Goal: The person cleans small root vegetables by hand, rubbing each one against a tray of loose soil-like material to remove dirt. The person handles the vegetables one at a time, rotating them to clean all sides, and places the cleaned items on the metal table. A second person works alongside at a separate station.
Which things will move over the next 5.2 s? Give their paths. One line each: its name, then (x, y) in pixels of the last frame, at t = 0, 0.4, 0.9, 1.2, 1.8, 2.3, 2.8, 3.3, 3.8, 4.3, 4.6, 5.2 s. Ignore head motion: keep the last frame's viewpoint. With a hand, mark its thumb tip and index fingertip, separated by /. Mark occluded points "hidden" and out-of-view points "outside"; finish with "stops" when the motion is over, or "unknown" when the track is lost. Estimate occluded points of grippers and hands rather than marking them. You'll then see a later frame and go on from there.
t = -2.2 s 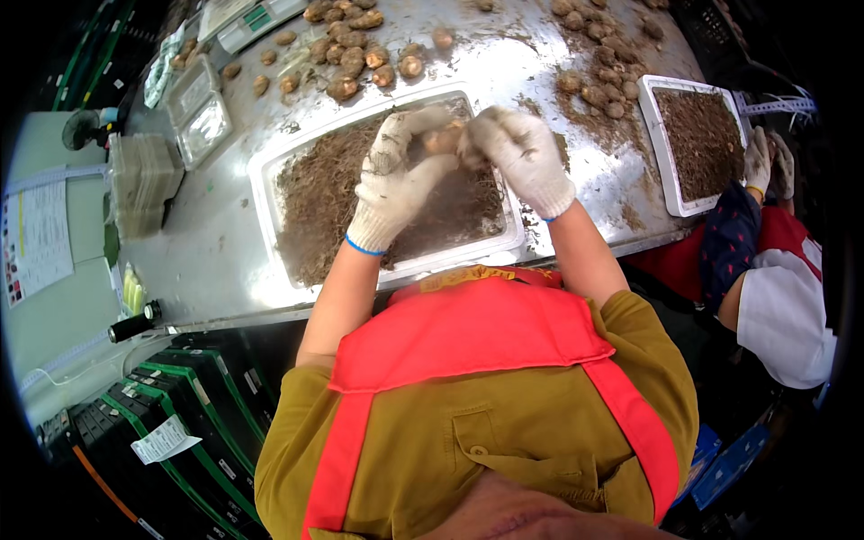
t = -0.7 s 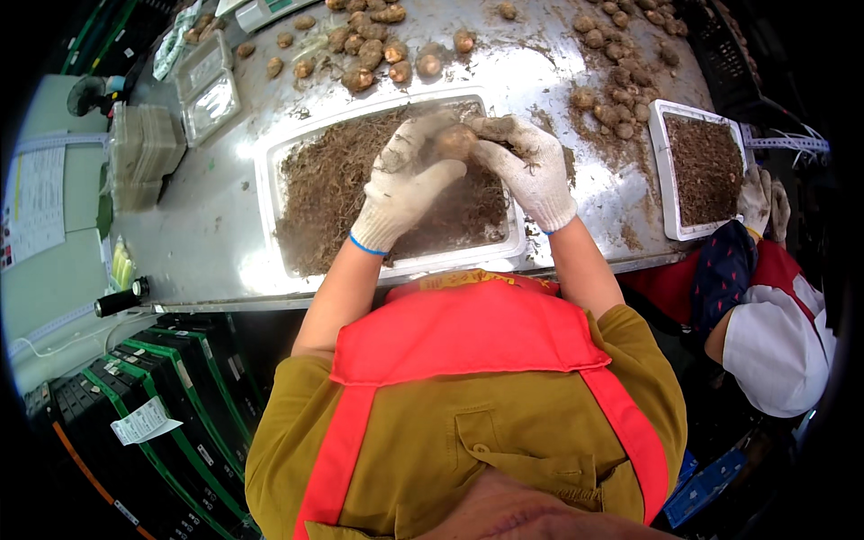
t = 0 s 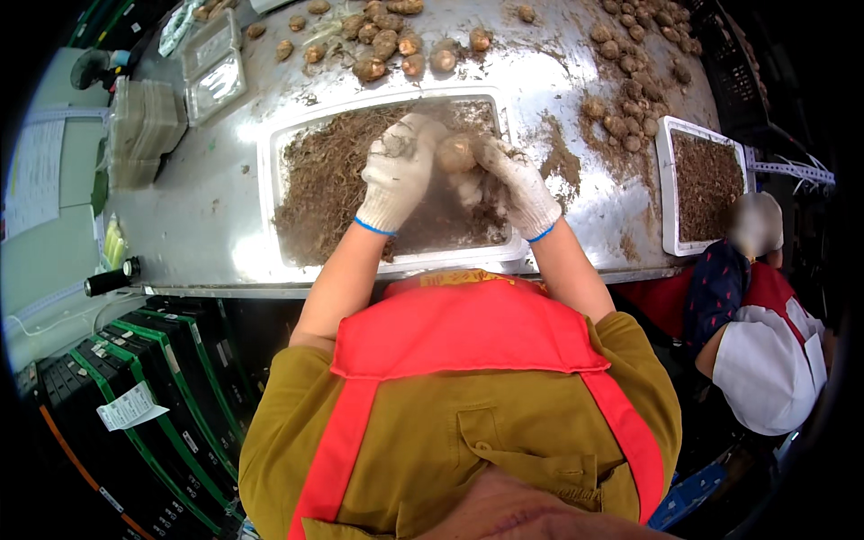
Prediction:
small round taro root: (456, 153) (473, 144) (460, 159) (456, 137) (469, 149) hidden hidden hidden hidden hidden hidden hidden
brown taro root with orange tip: (593, 108) (593, 108) (593, 108) (593, 108) (593, 108) (589, 103) (513, 123) (501, 140) (494, 139) (498, 158) (504, 149) (486, 166)
left hand: (431, 135)/(436, 134) (426, 129)/(418, 106) (457, 176)/(463, 142) (451, 135)/(452, 118) (465, 153)/(466, 123) (449, 68)/(443, 51) (504, 147)/(506, 98) (481, 157)/(499, 120) (480, 137)/(492, 127) (483, 158)/(486, 148) (496, 175)/(498, 155) (479, 179)/(475, 144)
right hand: (482, 145)/(462, 140) (504, 134)/(468, 137) (465, 162)/(466, 189) (489, 141)/(480, 166) (517, 96)/(497, 111) (582, 113)/(593, 102) (526, 134)/(505, 117) (494, 158)/(495, 166) (521, 143)/(503, 113) (521, 132)/(496, 119) (503, 151)/(485, 130) (505, 157)/(501, 155)

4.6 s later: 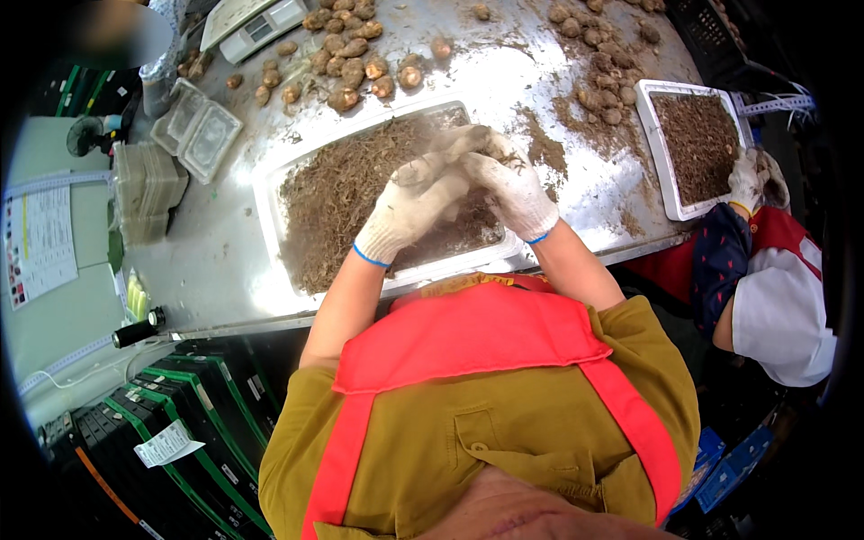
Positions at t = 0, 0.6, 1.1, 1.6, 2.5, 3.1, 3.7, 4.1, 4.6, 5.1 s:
brown taro root with orange tip: (470, 151) (458, 170) (454, 169) (440, 149) (432, 152) (438, 158) (356, 85) hidden hidden hidden
oval taro root with pale tip: (589, 99) (589, 99) (589, 99) (589, 99) (589, 99) (589, 99) (589, 99) (586, 97) (504, 132) (479, 141)
left hand: (468, 178)/(470, 157) (454, 184)/(446, 152) (446, 191)/(441, 140) (453, 175)/(433, 137) (449, 181)/(425, 133) (448, 183)/(428, 113) (369, 106)/(346, 70) (399, 116)/(392, 89) (497, 161)/(495, 113) (473, 166)/(469, 125)
right hand: (469, 153)/(451, 137) (475, 159)/(472, 157) (485, 143)/(494, 158) (462, 160)/(453, 143) (496, 121)/(480, 125) (468, 147)/(461, 132) (540, 113)/(541, 124) (586, 101)/(591, 89) (531, 112)/(500, 95) (484, 150)/(467, 150)

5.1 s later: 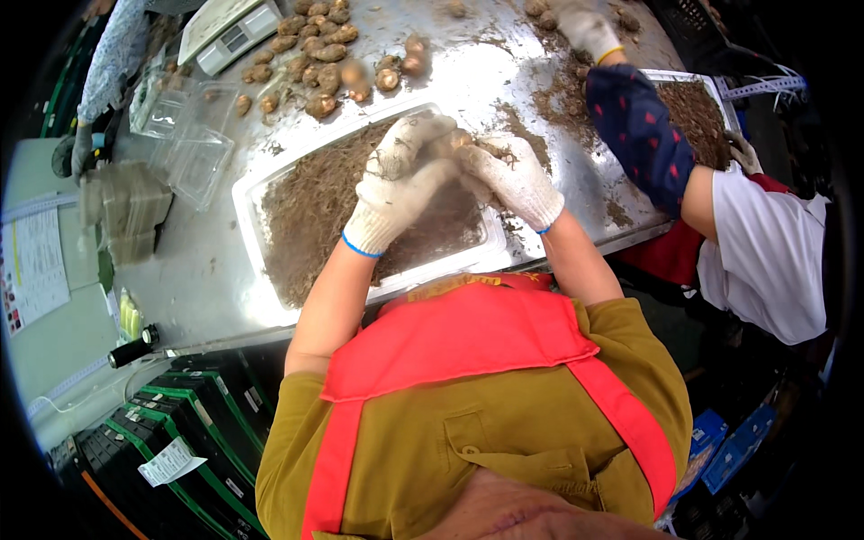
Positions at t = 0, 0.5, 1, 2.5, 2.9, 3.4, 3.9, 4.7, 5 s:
oval taro root with pale tip: (456, 143) (437, 135) (427, 136) (426, 142) (436, 145) (421, 142) (440, 161) (413, 140) (421, 139)
left hand: (452, 168)/(447, 126) (434, 142)/(440, 127) (434, 146)/(426, 127) (394, 142)/(433, 140) (420, 155)/(431, 136) (429, 159)/(415, 131) (428, 160)/(429, 148) (383, 144)/(411, 132) (416, 153)/(416, 132)
right hand: (463, 151)/(446, 151) (471, 137)/(464, 125) (465, 138)/(454, 127) (463, 125)/(446, 106) (458, 123)/(453, 120) (472, 116)/(455, 118) (445, 132)/(447, 136) (450, 131)/(443, 134) (445, 142)/(447, 128)

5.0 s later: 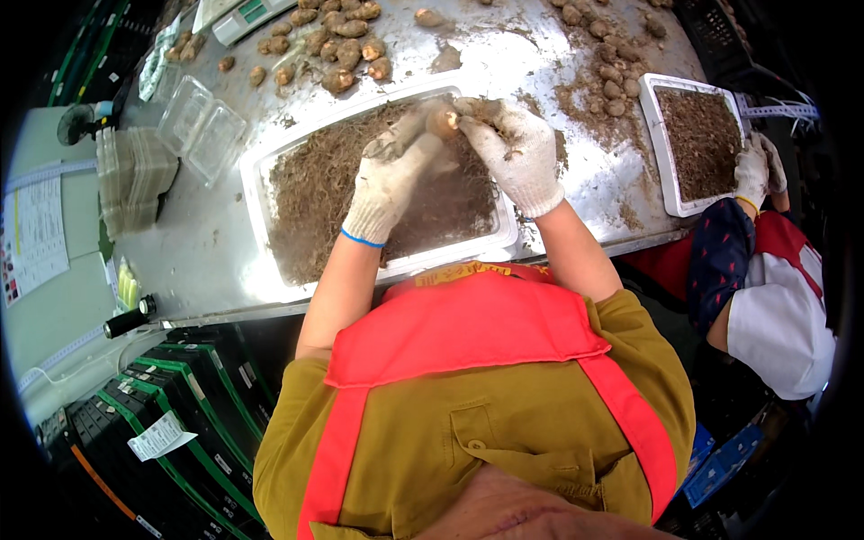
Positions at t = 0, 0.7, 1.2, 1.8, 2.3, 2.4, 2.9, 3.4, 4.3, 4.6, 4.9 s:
oval taro root with pale tip: (443, 121) (438, 132) (448, 142) (446, 126) (446, 131) (444, 130) (444, 125) (449, 132) (446, 134) (457, 118) (439, 118)
left hand: (436, 136)/(436, 115) (453, 154)/(441, 114) (459, 173)/(444, 112) (452, 158)/(435, 111) (446, 155)/(430, 109) (443, 153)/(425, 104) (450, 150)/(434, 116) (454, 160)/(428, 96) (425, 130)/(422, 128) (393, 107)/(398, 101) (434, 121)/(434, 105)
right hand: (466, 127)/(469, 113) (465, 139)/(467, 127) (487, 110)/(488, 117) (462, 137)/(454, 110) (476, 124)/(473, 126) (466, 133)/(461, 114) (468, 134)/(465, 101) (482, 105)/(483, 112) (454, 145)/(448, 144) (481, 119)/(458, 129) (482, 114)/(462, 125)

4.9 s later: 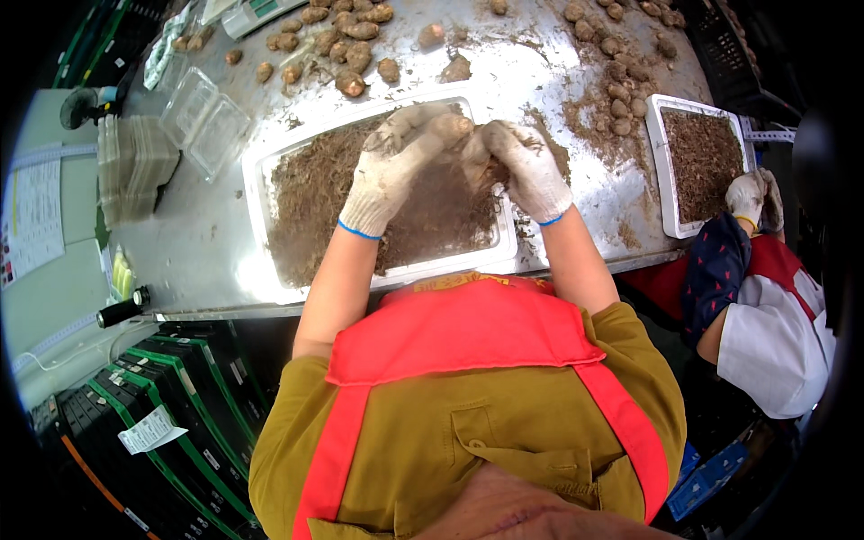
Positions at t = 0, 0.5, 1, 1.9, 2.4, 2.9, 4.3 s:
oval taro root with pale tip: (450, 130) (309, 73) hidden hidden hidden hidden hidden
large elongated taro root: hidden hidden hidden hidden (638, 76) (546, 129) (446, 145)
left hand: (444, 132)/(445, 115) (291, 75)/(281, 61) (377, 98)/(380, 87) (401, 119)/(402, 110) (426, 125)/(425, 112) (536, 153)/(543, 134) (436, 187)/(433, 156)
right hand: (493, 129)/(472, 138) (593, 136)/(587, 131) (633, 72)/(648, 71) (657, 82)/(663, 81) (635, 83)/(644, 58) (558, 155)/(569, 95) (454, 159)/(449, 142)

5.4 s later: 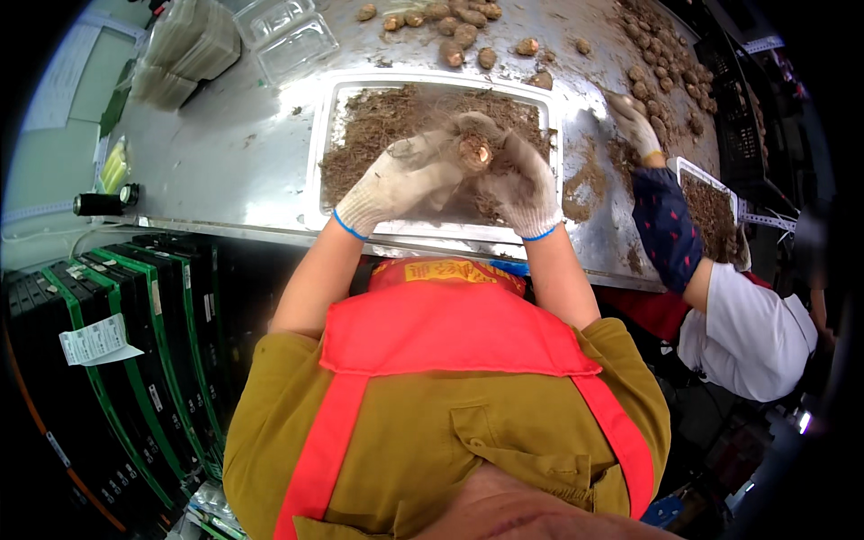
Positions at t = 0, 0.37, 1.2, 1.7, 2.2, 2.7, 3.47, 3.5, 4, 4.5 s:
large elongated taro root: (473, 148) (460, 142) (471, 157) (459, 146) (448, 105) (445, 112) (467, 114) (468, 114) (458, 134) (467, 126)
left hand: (457, 176)/(463, 155) (466, 180)/(469, 134) (463, 198)/(478, 166) (448, 168)/(451, 138) (435, 126)/(440, 96) (443, 135)/(417, 68) (441, 129)/(443, 98) (442, 132)/(445, 103) (443, 139)/(457, 115) (440, 137)/(452, 112)
right hand: (513, 133)/(469, 117) (468, 144)/(463, 121) (473, 142)/(460, 133) (476, 146)/(471, 130) (479, 160)/(485, 153) (457, 165)/(464, 158) (481, 136)/(491, 106) (480, 137)/(492, 106) (460, 164)/(482, 123) (475, 151)/(494, 117)

